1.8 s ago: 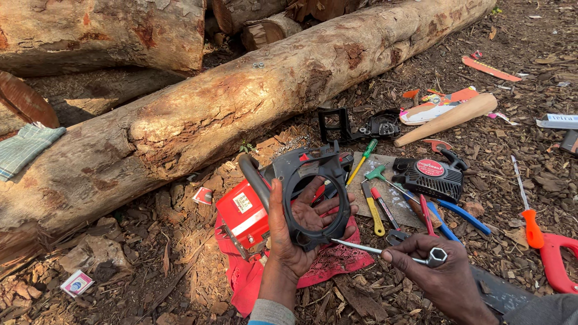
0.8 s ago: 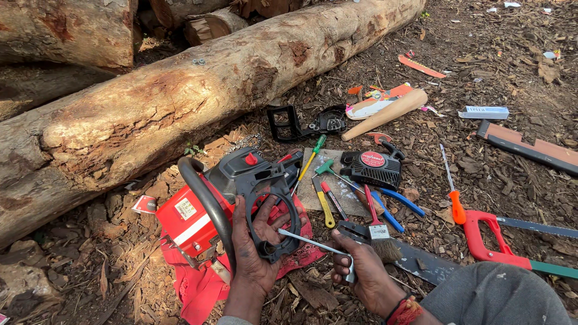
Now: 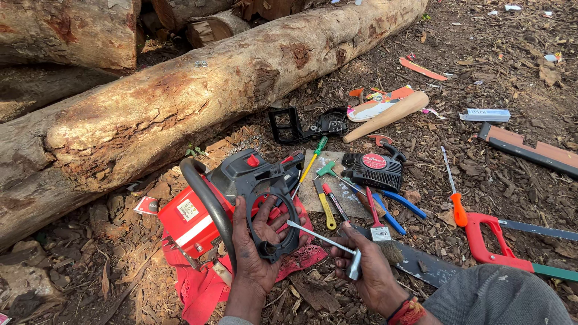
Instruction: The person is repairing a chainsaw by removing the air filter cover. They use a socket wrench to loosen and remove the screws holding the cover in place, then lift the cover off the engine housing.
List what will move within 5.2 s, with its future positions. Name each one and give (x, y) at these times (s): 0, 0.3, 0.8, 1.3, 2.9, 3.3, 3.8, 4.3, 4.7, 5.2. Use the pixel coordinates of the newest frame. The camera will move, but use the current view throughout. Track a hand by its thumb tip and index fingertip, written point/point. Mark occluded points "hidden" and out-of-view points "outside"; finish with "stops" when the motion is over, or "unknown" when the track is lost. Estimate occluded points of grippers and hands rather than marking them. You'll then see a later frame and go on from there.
black plastic ring-shaped cover: (270, 213) (267, 212) (259, 202) (257, 203) (257, 204) (260, 204) (265, 214) (272, 205) (272, 205) (279, 207)
metal socket wrench with screwdriver tip: (327, 241) (330, 236) (332, 246) (336, 248) (335, 258) (334, 257) (356, 209) (523, 201) (336, 246) (333, 259)
left hand: (237, 202)/(280, 195) (233, 202)/(277, 192) (210, 204)/(268, 183) (202, 203)/(270, 179) (197, 203)/(270, 181) (202, 203)/(274, 182) (236, 205)/(270, 185) (235, 204)/(283, 180) (243, 211)/(281, 185) (251, 220)/(290, 186)
right hand: (347, 225)/(336, 241) (341, 231)/(339, 238) (332, 249)/(328, 244) (332, 252)/(330, 248) (331, 263)/(333, 253) (332, 263)/(334, 254) (377, 207)/(365, 209) (514, 173)/(519, 152) (341, 252)/(336, 240) (332, 266)/(326, 255)

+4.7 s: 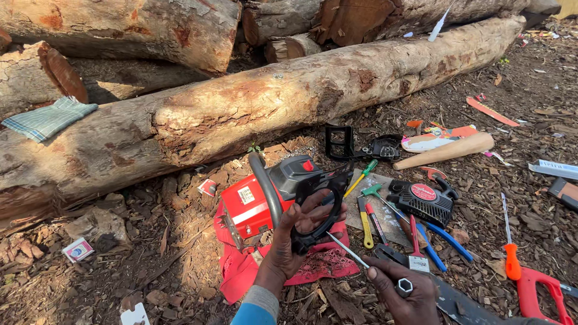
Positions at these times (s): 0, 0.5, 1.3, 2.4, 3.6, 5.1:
black plastic ring-shaped cover: (318, 208) (324, 211) (331, 212) (334, 220) (332, 217) (336, 222)
metal socket wrench with screwdriver tip: (368, 265) (364, 276) (363, 280) (365, 274) (375, 278) (366, 279)
left hand: (293, 206)/(328, 193) (300, 214)/(337, 195) (301, 219)/(340, 207) (292, 215)/(346, 204) (293, 210)/(345, 204) (302, 214)/(351, 211)
right hand: (373, 272)/(370, 260) (362, 282)/(358, 271) (360, 284)/(361, 274) (364, 279)/(363, 278) (369, 282)/(374, 277) (357, 284)/(362, 276)

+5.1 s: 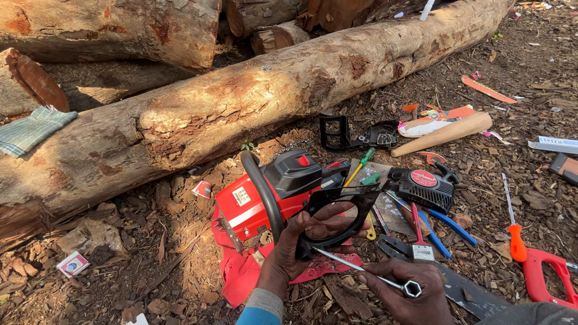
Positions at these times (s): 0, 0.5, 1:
left hand: (300, 213)/(350, 204) (318, 221)/(352, 220) (319, 221)/(351, 209)

